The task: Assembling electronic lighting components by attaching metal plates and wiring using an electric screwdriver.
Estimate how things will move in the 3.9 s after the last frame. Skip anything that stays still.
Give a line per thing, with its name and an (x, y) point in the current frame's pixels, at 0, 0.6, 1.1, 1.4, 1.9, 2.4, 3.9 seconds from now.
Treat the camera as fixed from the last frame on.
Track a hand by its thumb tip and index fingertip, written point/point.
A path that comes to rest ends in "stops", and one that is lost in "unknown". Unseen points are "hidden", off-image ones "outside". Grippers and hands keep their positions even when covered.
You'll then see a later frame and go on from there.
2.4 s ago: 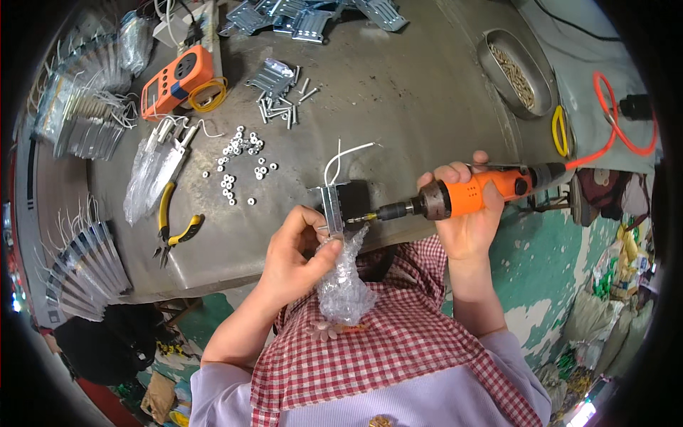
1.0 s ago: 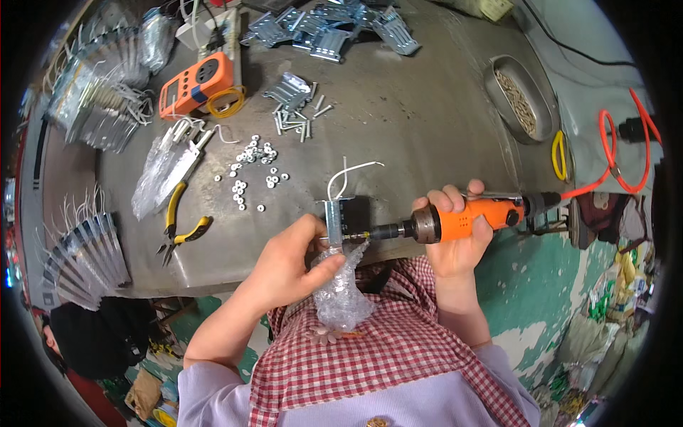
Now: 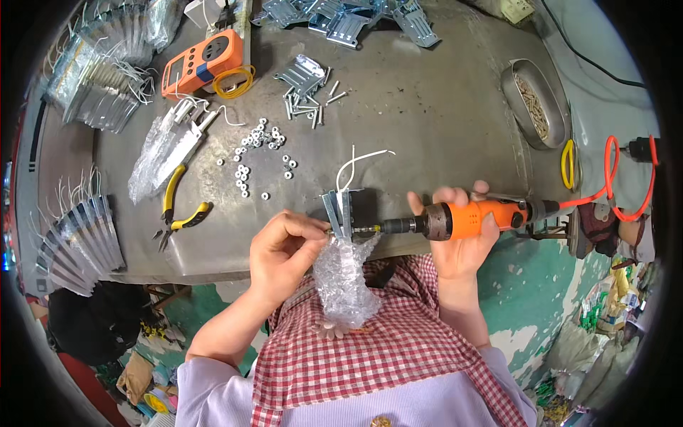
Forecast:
orange electric screwdriver: (467, 220) (467, 216) (463, 211) (460, 208) (460, 212) (495, 220) (470, 225)
bubble-wrapped component with white wires: (344, 263) (348, 265) (350, 262) (343, 259) (341, 261) (352, 223) (352, 190)
left hand: (322, 244)/(316, 238) (350, 256)/(326, 238) (352, 261)/(330, 239) (342, 265)/(310, 242) (340, 263)/(313, 239) (333, 244)/(322, 237) (341, 233)/(332, 217)
right hand: (496, 220)/(484, 184) (489, 214)/(477, 180) (489, 212)/(479, 177) (484, 205)/(474, 170) (484, 210)/(474, 174) (537, 231)/(531, 182) (498, 223)/(487, 189)

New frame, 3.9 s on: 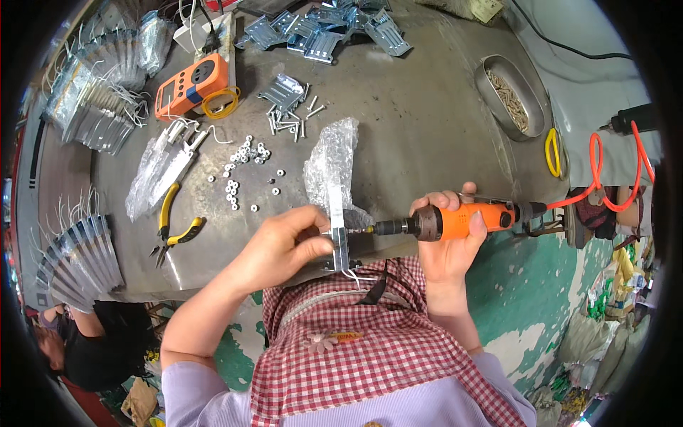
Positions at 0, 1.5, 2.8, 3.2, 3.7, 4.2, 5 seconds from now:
orange electric screwdriver: (457, 221) (465, 107) stops
bubble-wrapped component with white wires: (337, 196) (347, 149) (363, 172) (240, 151) (282, 147) (282, 123) (293, 268)
yellow rubber band: hidden hidden (222, 121) (236, 149) (266, 199) (311, 267) (265, 294)
left hand: (329, 239)/(320, 224) (324, 193)/(292, 160) (211, 122)/(207, 113) (204, 143)/(200, 121) (117, 207)/(138, 138) (298, 356)/(332, 337) (273, 333)/(287, 250)
right hand: (484, 214)/(470, 183) (343, 243)/(357, 200) (393, 197)/(390, 163) (271, 168)/(251, 139) (311, 184)/(315, 143) (346, 159)/(334, 123) (291, 280)/(266, 261)

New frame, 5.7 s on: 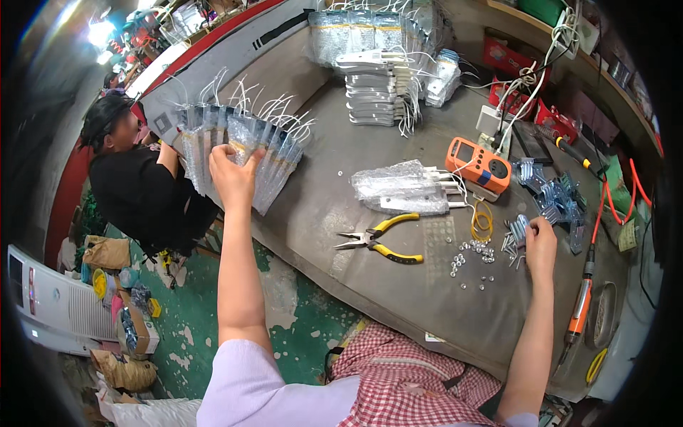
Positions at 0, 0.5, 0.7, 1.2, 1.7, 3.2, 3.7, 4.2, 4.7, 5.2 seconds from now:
bubble-wrapped component with white wires: (241, 144) (259, 150) (263, 160) stops
bubble-wrapped component with white wires: (395, 179) (395, 179) (406, 179) (418, 183) (449, 313) (462, 314) (459, 308) (461, 323) (542, 298) (545, 301)
ribbed metal plate: (520, 228) (498, 321) (496, 320) (508, 320) (513, 321) (469, 278) (467, 266) (479, 282) (555, 251) (553, 255)
left hand: (263, 151)/(231, 150) (289, 150)/(272, 136) (412, 194)/(414, 168) (416, 204)/(408, 161) (442, 340)/(462, 265) (468, 289)/(473, 289) (462, 274)/(470, 275) (472, 299)/(476, 283) (558, 283)/(558, 248) (542, 216)/(539, 211)
right hand: (529, 230)/(533, 227) (512, 316)/(515, 311) (509, 318)/(512, 315) (524, 323)/(533, 315) (449, 326)/(460, 298) (488, 302)/(494, 295) (513, 262)/(520, 264) (488, 307)/(494, 301) (534, 293)/(570, 265) (548, 302)/(554, 265)

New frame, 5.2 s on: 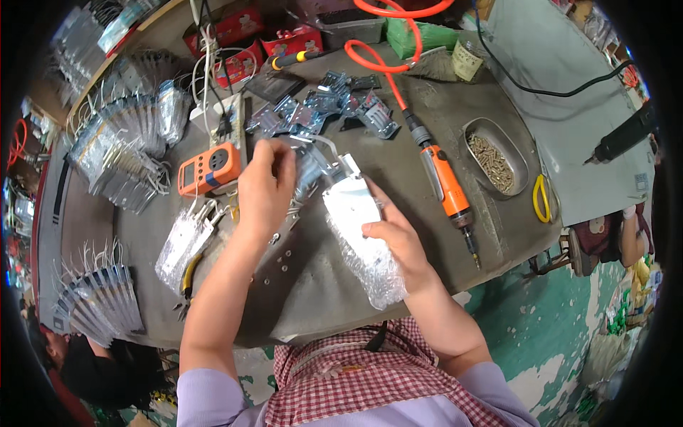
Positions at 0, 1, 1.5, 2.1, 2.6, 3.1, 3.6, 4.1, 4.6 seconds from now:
orange electric screwdriver: (445, 181) (445, 181) (441, 261) (435, 279) (431, 278) (435, 278) (431, 280) stops
bubble-wrapped component with white wires: (361, 233) (339, 330) (341, 333) (338, 332) stops
ribbed metal plate: (344, 173) (338, 280) (338, 289) (331, 291) stops
ribbed metal plate: (306, 168) (330, 281) (331, 291) (323, 293) (321, 292) (323, 291) (323, 293) stops
left hand: (291, 155)/(283, 153) (336, 300)/(326, 306) (342, 313)/(326, 297) (336, 310)/(318, 275) (333, 310)/(318, 274) (333, 309)/(319, 273) (286, 274)/(282, 262) (304, 314)/(305, 305) (309, 312)/(314, 304)
right hand: (368, 228)/(354, 180) (398, 262)/(409, 228) (449, 254)/(426, 224) (454, 272)/(444, 244) (451, 271)/(442, 243) (453, 271)/(443, 244) (450, 273)/(440, 248) stops

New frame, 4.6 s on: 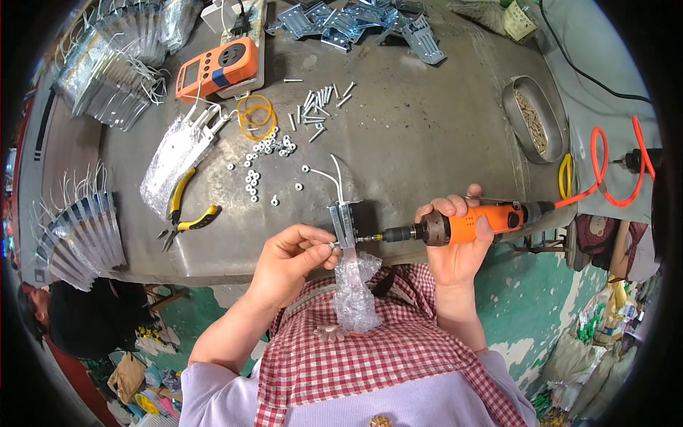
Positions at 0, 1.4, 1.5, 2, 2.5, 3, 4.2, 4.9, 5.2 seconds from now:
left hand: (322, 245)/(328, 236) (313, 242)/(321, 232) (291, 228)/(306, 213) (279, 216)/(282, 201) (291, 233)/(297, 222) (276, 216)/(282, 196) (329, 253)/(332, 243) (358, 260)/(335, 245) (363, 259)/(338, 250)

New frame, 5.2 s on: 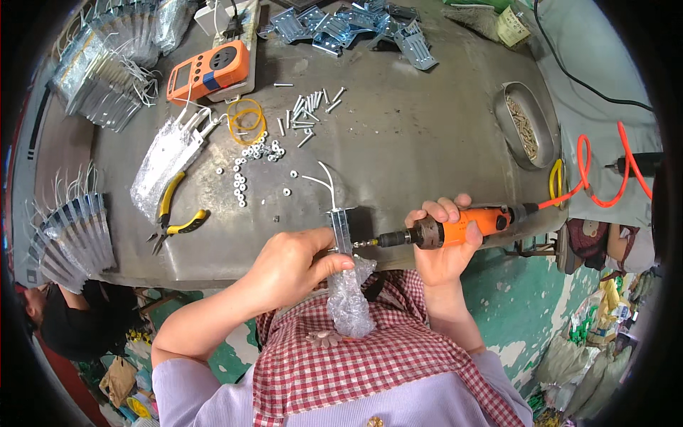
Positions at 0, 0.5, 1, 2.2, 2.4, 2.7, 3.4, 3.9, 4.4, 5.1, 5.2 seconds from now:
orange electric screwdriver: (459, 228) (455, 229) (446, 229) (457, 236) (457, 234) (457, 235) (461, 240) (456, 240) (456, 239) (487, 118) (487, 118)
bubble-wrapped component with white wires: (346, 278) (336, 276) (333, 274) (338, 212) (335, 210) (335, 211) (337, 211) (332, 212) (334, 211) (315, 195) (321, 178)
ribbed metal plate: (345, 231) (334, 227) (329, 225) (350, 260) (345, 260) (344, 260) (347, 262) (342, 268) (344, 266) (312, 248) (330, 245)
ribbed metal plate: (336, 232) (322, 228) (316, 227) (341, 261) (337, 260) (336, 261) (338, 262) (333, 269) (337, 267) hidden hidden
left hand: (351, 265)/(326, 255) (334, 269)/(309, 256) (336, 269)/(314, 247) (295, 238)/(307, 216) (307, 242)/(310, 219) (317, 255)/(312, 233) (320, 252)/(319, 244) (341, 267)/(316, 251) (342, 262)/(325, 250) (305, 217)/(293, 171) (305, 205)/(253, 154)
right hand: (478, 227)/(469, 200) (476, 226)/(467, 190) (465, 229)/(460, 191) (482, 232)/(471, 194) (477, 231)/(468, 196) (477, 232)/(467, 203) (482, 239)/(472, 203) (474, 239)/(465, 205) (475, 240)/(465, 208) (391, 217)/(402, 189) (337, 264)/(356, 201)

